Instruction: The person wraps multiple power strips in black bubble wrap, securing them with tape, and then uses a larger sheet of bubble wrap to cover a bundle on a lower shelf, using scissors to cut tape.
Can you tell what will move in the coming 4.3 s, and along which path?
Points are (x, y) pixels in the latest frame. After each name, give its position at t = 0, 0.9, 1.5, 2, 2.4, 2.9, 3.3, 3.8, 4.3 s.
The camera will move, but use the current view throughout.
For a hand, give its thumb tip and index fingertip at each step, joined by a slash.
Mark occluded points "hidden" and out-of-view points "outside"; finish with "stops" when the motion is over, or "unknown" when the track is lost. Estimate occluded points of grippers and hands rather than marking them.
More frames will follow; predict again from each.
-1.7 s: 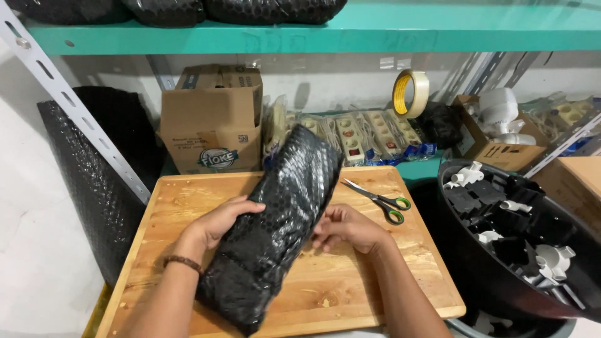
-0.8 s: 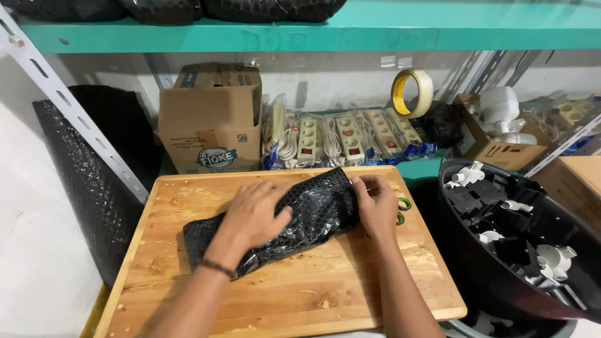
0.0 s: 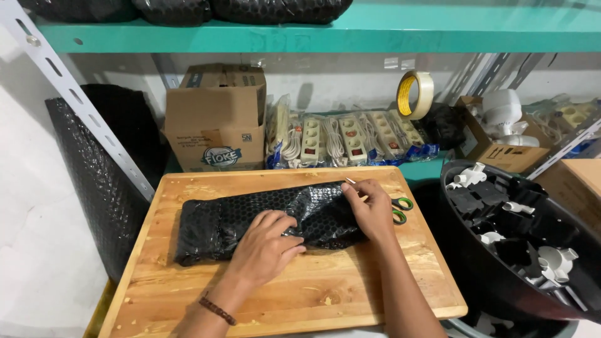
left hand: (303, 250)/(301, 239) (303, 241)/(303, 240) (303, 242)/(302, 242) (303, 243)/(302, 242) (304, 240)/(299, 241) (300, 235)/(293, 239) (301, 240)/(296, 227) (311, 237)/(301, 240) (305, 239)/(297, 244)
right hand: (345, 186)/(348, 196) (350, 209)/(347, 226) (352, 216)/(354, 211) (349, 219)/(352, 230) (344, 230)/(369, 241) (337, 236)/(342, 217) (330, 230)/(340, 237) (331, 234)/(330, 228) (334, 229)/(358, 208)

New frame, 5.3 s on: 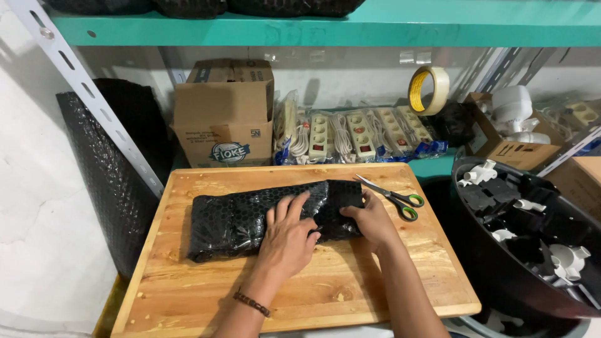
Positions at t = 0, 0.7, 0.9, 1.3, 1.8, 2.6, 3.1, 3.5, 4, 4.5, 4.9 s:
black bubble-wrapped package: (276, 219) (277, 218) (276, 218) (268, 222) (261, 224) (264, 220) (299, 239) (300, 242) (299, 245) (299, 249) (294, 256)
left hand: (315, 235)/(315, 231) (319, 235)/(315, 230) (320, 236)/(315, 230) (320, 238)/(314, 228) (312, 231)/(310, 222) (268, 203)/(243, 200) (283, 202)/(278, 208) (292, 187)/(290, 171) (291, 185)/(298, 174) (295, 195)/(301, 178) (289, 203)/(297, 188)
right hand: (338, 211)/(346, 196) (350, 167)/(347, 184) (332, 175)/(335, 173) (351, 187)/(321, 185) (291, 261)/(304, 192) (298, 227)/(316, 187) (323, 196)/(342, 185) (325, 199)/(334, 187) (313, 205)/(321, 192) (323, 205)/(328, 202) (325, 212)/(318, 201)

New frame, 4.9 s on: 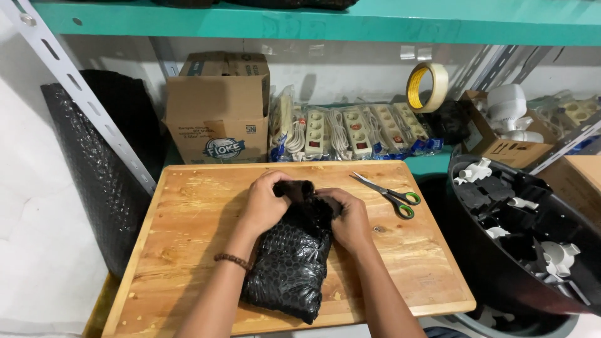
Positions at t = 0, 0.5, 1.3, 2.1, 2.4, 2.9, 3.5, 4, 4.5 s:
black bubble-wrapped package: (290, 253) (291, 256) (294, 255) (299, 254) (300, 251) (298, 253) (299, 250) (300, 241) (299, 241)
left hand: (285, 199)/(294, 184) (278, 210)/(282, 203) (306, 215)/(308, 174) (319, 198)/(311, 193) (320, 196)/(313, 190) (309, 214)/(309, 202) (307, 229)/(302, 207) (306, 216)/(310, 214) (302, 216)/(309, 212)
right hand: (322, 209)/(315, 198) (328, 239)/(307, 213) (339, 203)/(331, 185) (332, 213)/(336, 177) (338, 207)/(328, 176) (332, 218)/(336, 204) (335, 228)/(342, 221) (332, 235)/(344, 224) (328, 262)/(331, 231)

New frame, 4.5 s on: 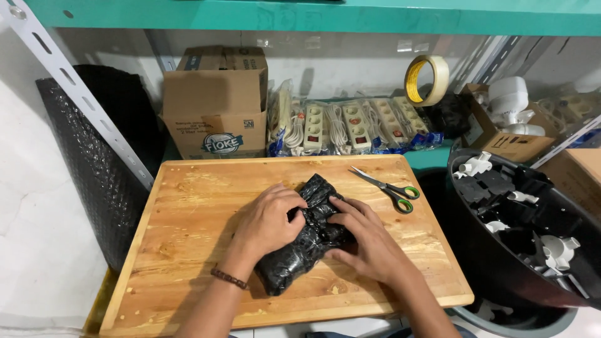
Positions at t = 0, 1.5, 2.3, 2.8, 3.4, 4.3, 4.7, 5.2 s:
black bubble-wrapped package: (296, 235) (295, 227) (293, 227) (289, 226) (280, 205) stops
left hand: (299, 210)/(306, 206) (314, 228)/(307, 216) (308, 219)/(302, 219) (302, 214)/(297, 220) (292, 196)/(289, 197) (307, 221)/(299, 193) (298, 221)/(299, 192) (297, 220)/(297, 192)
right hand: (325, 256)/(328, 225) (309, 184)/(316, 190) (308, 194)/(307, 191) (312, 232)/(308, 205) (311, 229)/(303, 210) (311, 231)/(299, 209) (330, 208)/(329, 193) (318, 239)/(317, 213)

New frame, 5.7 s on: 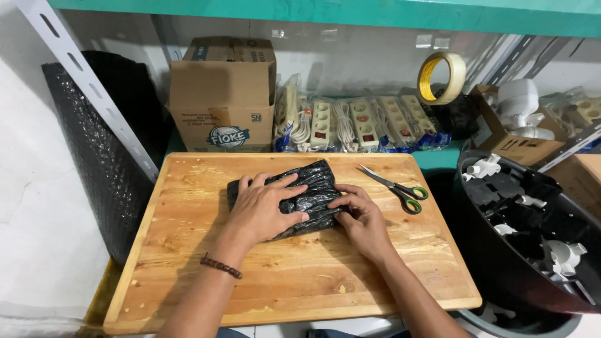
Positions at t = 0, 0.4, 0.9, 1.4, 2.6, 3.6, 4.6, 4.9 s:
small strip of clear tape: (329, 34) (329, 34) (329, 34) (328, 31) (311, 219) (308, 215) hidden hidden
right hand: (337, 215)/(329, 206) (334, 220)/(330, 192) (341, 46)/(340, 50) (334, 25)/(335, 41) (316, 209)/(322, 230) (310, 212)/(323, 237) (311, 226)/(309, 204) (309, 225)/(306, 201)

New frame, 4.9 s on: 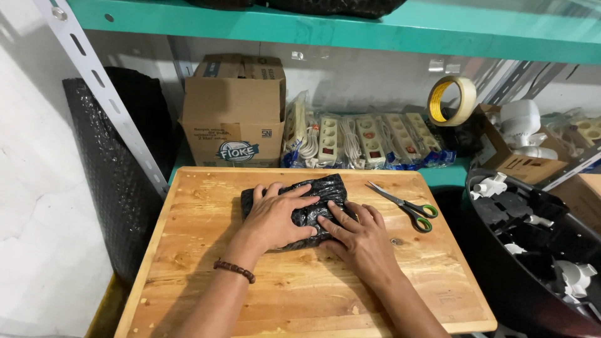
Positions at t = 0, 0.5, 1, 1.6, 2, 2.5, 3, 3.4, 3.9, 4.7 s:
left hand: (314, 232)/(318, 199) (314, 228)/(316, 197) (314, 230)/(314, 201) (318, 244)/(316, 210) (321, 215)/(305, 191) (321, 210)/(317, 183) (317, 205)/(317, 181) (313, 209)/(319, 181) (309, 208)/(314, 180) (322, 213)/(318, 180)
right hand: (322, 241)/(319, 217) (322, 233)/(329, 197) (320, 181)/(336, 172) (325, 186)/(340, 174) (335, 202)/(354, 181) (334, 206)/(344, 189) (330, 207)/(330, 192) (332, 210)/(327, 205) (332, 215)/(331, 216) (328, 204)/(331, 203)

